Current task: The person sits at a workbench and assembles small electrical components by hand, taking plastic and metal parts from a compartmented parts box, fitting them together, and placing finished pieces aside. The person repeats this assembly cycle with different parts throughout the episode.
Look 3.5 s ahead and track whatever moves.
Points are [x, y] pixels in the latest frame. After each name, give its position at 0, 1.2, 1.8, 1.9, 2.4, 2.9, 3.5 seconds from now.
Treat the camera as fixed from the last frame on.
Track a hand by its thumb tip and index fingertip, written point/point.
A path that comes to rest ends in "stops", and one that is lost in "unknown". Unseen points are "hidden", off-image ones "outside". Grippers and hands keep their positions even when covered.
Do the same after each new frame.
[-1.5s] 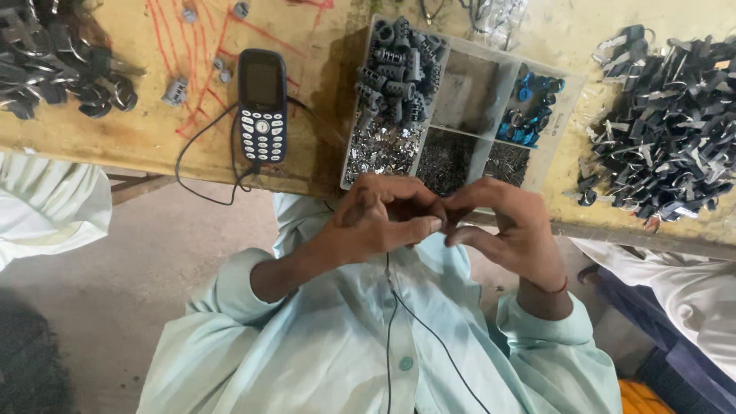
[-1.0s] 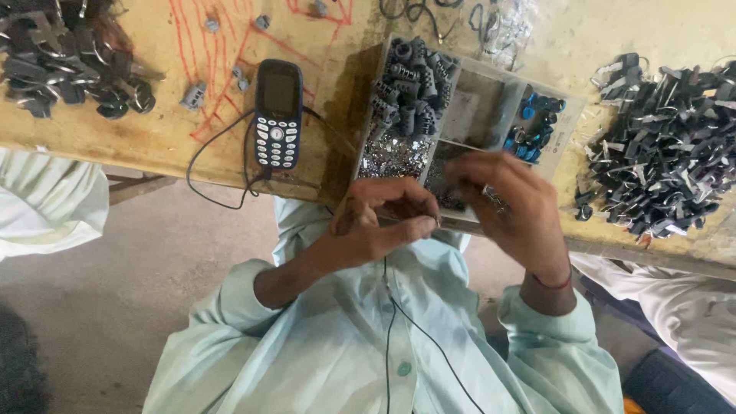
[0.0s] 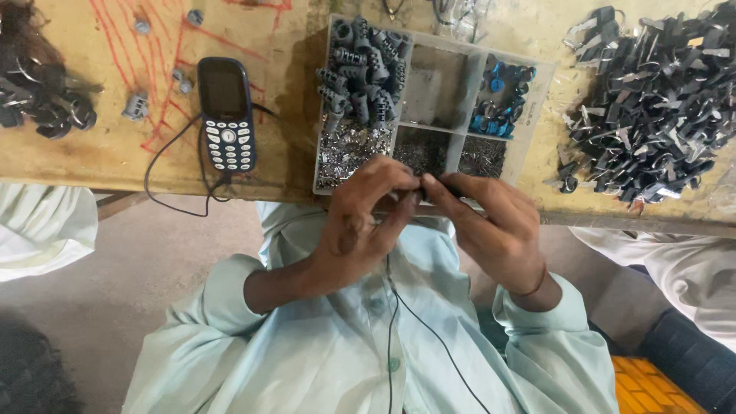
grey slotted lock cylinder: [421, 191] [428, 198] [414, 244] [414, 241] [410, 222] [409, 207] [422, 207]
blue metal lock cap: hidden [501, 166] hidden hidden hidden [436, 205] [429, 205]
left hand: [422, 207]/[418, 192] [414, 215]/[440, 206] [404, 262]/[428, 255] [400, 256]/[427, 249] [397, 240]/[426, 230] [406, 223]/[417, 214] [410, 227]/[414, 219]
right hand: [441, 199]/[424, 182] [497, 183]/[511, 175] [418, 158]/[413, 135] [416, 150]/[411, 130] [418, 149]/[419, 132] [457, 201]/[446, 183] [439, 212]/[443, 207]

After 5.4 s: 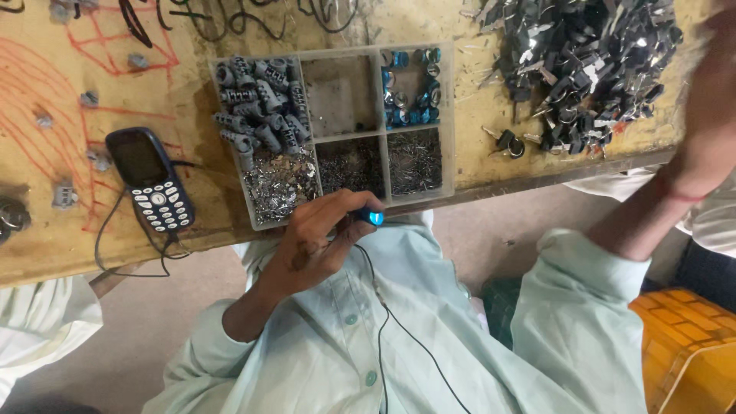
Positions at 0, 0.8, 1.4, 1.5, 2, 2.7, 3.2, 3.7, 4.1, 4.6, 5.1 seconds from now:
grey slotted lock cylinder: [362, 214] [360, 218] [365, 222] [364, 215] [368, 220] [374, 226] [469, 115] stops
blue metal lock cap: [376, 219] [374, 222] [380, 225] [378, 218] [383, 221] [390, 225] [479, 116] stops
pair of black-headed keys: [508, 144] [497, 144] [522, 128] [514, 133] [463, 181] [403, 237] [488, 122] stops
tiny metal shutter plate with spring: hidden hidden hidden hidden hidden hidden hidden hidden hidden [358, 207] [374, 199]
left hand: [371, 226]/[375, 204] [370, 232]/[375, 210] [373, 233]/[378, 211] [372, 229]/[376, 207] [361, 230]/[364, 210] [386, 237]/[375, 211] [300, 203]/[294, 202] [296, 209]/[293, 195] [303, 200]/[289, 200] [349, 210]/[357, 200] [359, 205]/[368, 188]
right hand: [634, 28]/outside [501, 158]/[528, 126] [510, 112]/[518, 107] [529, 115]/[531, 112] [411, 210]/[392, 183] [392, 270]/[387, 191] [420, 161]/[419, 152] [357, 179]/[359, 165] [363, 182]/[364, 170] [379, 183]/[381, 183] [383, 194]/[371, 200]

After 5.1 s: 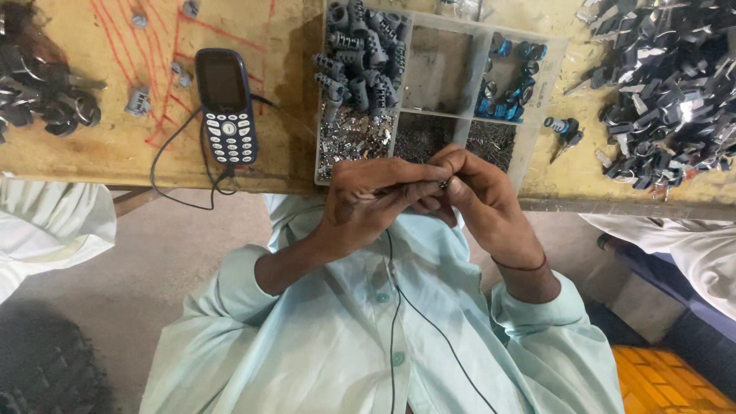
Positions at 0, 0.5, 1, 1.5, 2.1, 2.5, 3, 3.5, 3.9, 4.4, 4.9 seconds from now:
tiny metal shutter plate with spring: [444, 184] [444, 189] [433, 183] [431, 185] [439, 197] [440, 194] [447, 196] [437, 198] [434, 204] [427, 203] hidden
left hand: [429, 187]/[443, 171] [430, 194]/[445, 175] [422, 192]/[424, 185] [425, 187]/[429, 183] [431, 199]/[431, 193] [432, 198]/[433, 192] [437, 195]/[442, 189] [438, 205]/[438, 196] [425, 215]/[433, 204] [414, 216]/[420, 197] [428, 248]/[432, 243]
right hand: [454, 181]/[436, 185] [448, 186]/[442, 184] [444, 180]/[448, 161] [472, 165]/[482, 157] [471, 170]/[478, 163] [496, 171]/[501, 158] [447, 206]/[455, 197] [451, 202]/[454, 194] [444, 210]/[447, 201] [439, 204]/[442, 199] [376, 105]/[368, 82]

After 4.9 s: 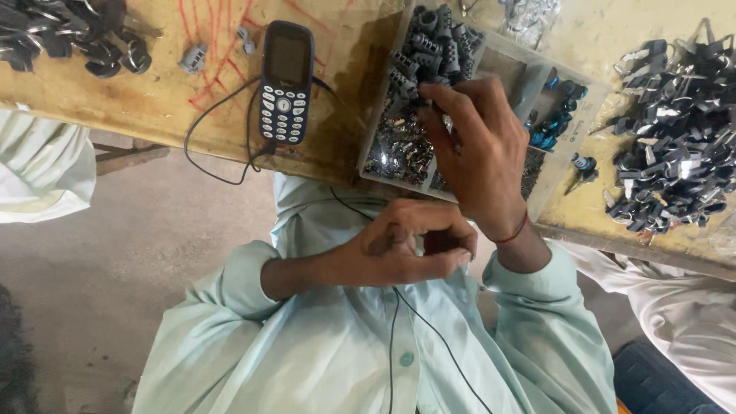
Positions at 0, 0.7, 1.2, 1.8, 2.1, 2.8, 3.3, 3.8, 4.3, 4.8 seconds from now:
grey slotted lock cylinder: hidden hidden hidden [571, 197] [480, 222] [469, 223] [456, 209] hidden hidden hidden
left hand: [461, 257]/[463, 253] [458, 262]/[460, 257] [457, 265]/[461, 257] [467, 259]/[469, 253] [464, 228]/[459, 223] [457, 228]/[446, 226] [449, 231]/[452, 215] [442, 255]/[451, 244] [450, 204]/[472, 197] [451, 200]/[462, 188]
right hand: [428, 113]/[431, 90] [440, 99]/[421, 81] [518, 116]/[527, 112] [575, 204]/[569, 186] [481, 225]/[485, 208] [477, 219]/[472, 204] [478, 201]/[476, 170] unknown

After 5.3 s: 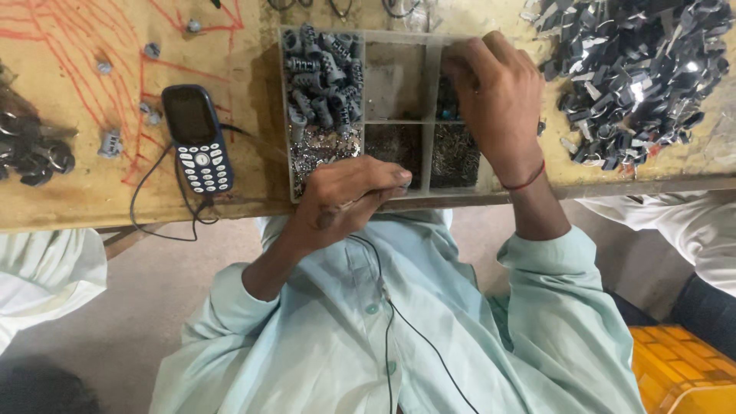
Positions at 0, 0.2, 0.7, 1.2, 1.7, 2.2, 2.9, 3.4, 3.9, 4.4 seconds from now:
grey slotted lock cylinder: [516, 118] [516, 118] [516, 118] [516, 118] [516, 118] [461, 158] [405, 161] hidden hidden hidden
blue metal lock cap: [525, 120] [525, 120] [525, 120] [525, 120] [525, 120] [470, 164] [409, 169] hidden hidden hidden
pair of black-headed keys: [532, 126] [532, 126] [532, 126] [532, 126] [532, 126] [476, 181] [435, 205] hidden hidden hidden
blue metal lock cap: hidden [481, 70] [442, 191] [429, 198] [431, 209] [436, 204] [422, 208] hidden hidden hidden
left hand: [394, 193]/[398, 182] [393, 194]/[398, 183] [408, 217]/[415, 203] [411, 219]/[414, 209] [427, 214]/[429, 193] [422, 208]/[430, 184] [424, 229]/[416, 211] [336, 189]/[335, 164] [338, 187]/[331, 179] [337, 184]/[330, 180]
right hand: [456, 78]/[462, 62] [478, 75]/[480, 68] [448, 206]/[449, 184] [442, 202]/[438, 193] [488, 176]/[500, 140] [481, 188]/[518, 166] [422, 241]/[437, 178] [404, 178]/[408, 163] [399, 175]/[400, 163] [397, 180]/[395, 168]

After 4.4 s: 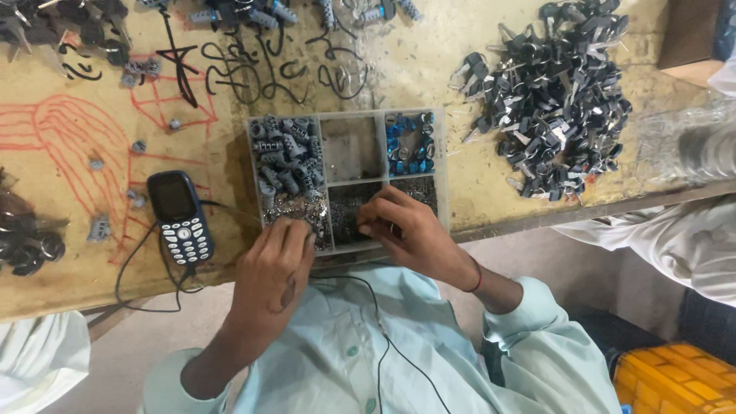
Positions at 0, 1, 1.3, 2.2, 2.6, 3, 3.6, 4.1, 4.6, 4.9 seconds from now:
tiny metal shutter plate with spring: hidden [378, 241] [375, 245] [382, 254] [382, 260] [381, 263] [370, 258] [371, 253] [376, 255] [382, 256]
left hand: [311, 243]/[304, 240] [363, 244]/[369, 233] [362, 250]/[361, 237] [364, 260]/[370, 247] [364, 263]/[372, 253] [368, 266]/[372, 258] [364, 264]/[363, 255] [369, 256]/[369, 251] [372, 258]/[372, 250] [377, 259]/[378, 250]
right hand: [365, 233]/[362, 222] [386, 241]/[381, 240] [382, 245]/[383, 236] [391, 254]/[385, 255] [389, 256]/[381, 258] [389, 259]/[381, 259] [379, 252]/[379, 231] [426, 210]/[426, 202] [438, 206]/[439, 201] [441, 206]/[439, 205]

